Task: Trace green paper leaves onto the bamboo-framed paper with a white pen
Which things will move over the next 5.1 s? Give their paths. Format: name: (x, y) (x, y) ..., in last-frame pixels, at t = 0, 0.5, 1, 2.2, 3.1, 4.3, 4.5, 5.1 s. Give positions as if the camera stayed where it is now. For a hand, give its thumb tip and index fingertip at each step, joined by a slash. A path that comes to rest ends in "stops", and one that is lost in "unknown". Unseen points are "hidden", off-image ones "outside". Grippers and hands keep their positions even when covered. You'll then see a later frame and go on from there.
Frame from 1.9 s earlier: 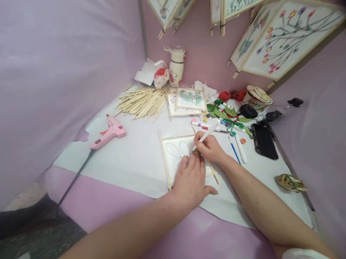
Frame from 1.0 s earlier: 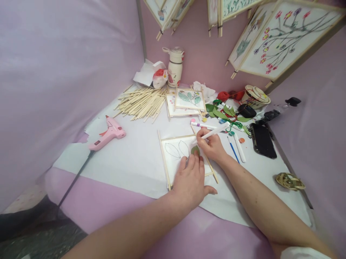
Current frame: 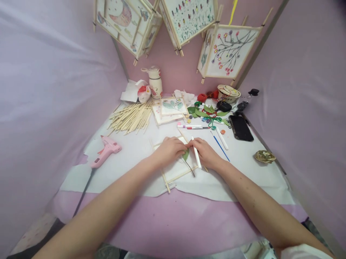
white pen: (196, 153) (199, 154) (211, 151) (188, 167) (188, 167) (189, 169) stops
green paper leaf with stem: (186, 155) (186, 154) (183, 156) (180, 150) stops
right hand: (192, 149)/(185, 148) (193, 148)/(186, 146) (193, 153)/(193, 154) (181, 156)/(180, 160) (183, 157)/(181, 162) (184, 157)/(182, 163) (184, 157)/(182, 162) (185, 158)/(184, 165)

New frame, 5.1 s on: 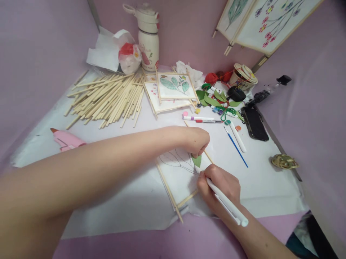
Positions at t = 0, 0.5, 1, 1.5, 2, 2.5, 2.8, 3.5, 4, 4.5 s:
white pen: (221, 196) (225, 193) (225, 193) (232, 196) (232, 194) (235, 195) (240, 196) (244, 186) (238, 204) (246, 167)
green paper leaf with stem: (197, 160) (197, 160) (198, 161) (198, 162) (198, 162) (198, 163) (198, 162) (201, 163) (211, 163) (181, 173)
left hand: (194, 155)/(198, 156) (195, 160)/(198, 156) (196, 161)/(197, 156) (197, 162)/(198, 156) (198, 163)/(199, 158) (199, 163)/(199, 158) (197, 164)/(200, 160) (198, 162)/(201, 158) (204, 175)/(197, 170) (192, 173)/(194, 173)
right hand: (205, 173)/(206, 185) (205, 172)/(206, 181) (206, 173)/(208, 182) (210, 175)/(213, 186) (210, 175)/(215, 186) (212, 176)/(216, 187) (214, 179)/(219, 190) (227, 174)/(223, 167) (223, 196)/(226, 206) (227, 164)/(216, 163)

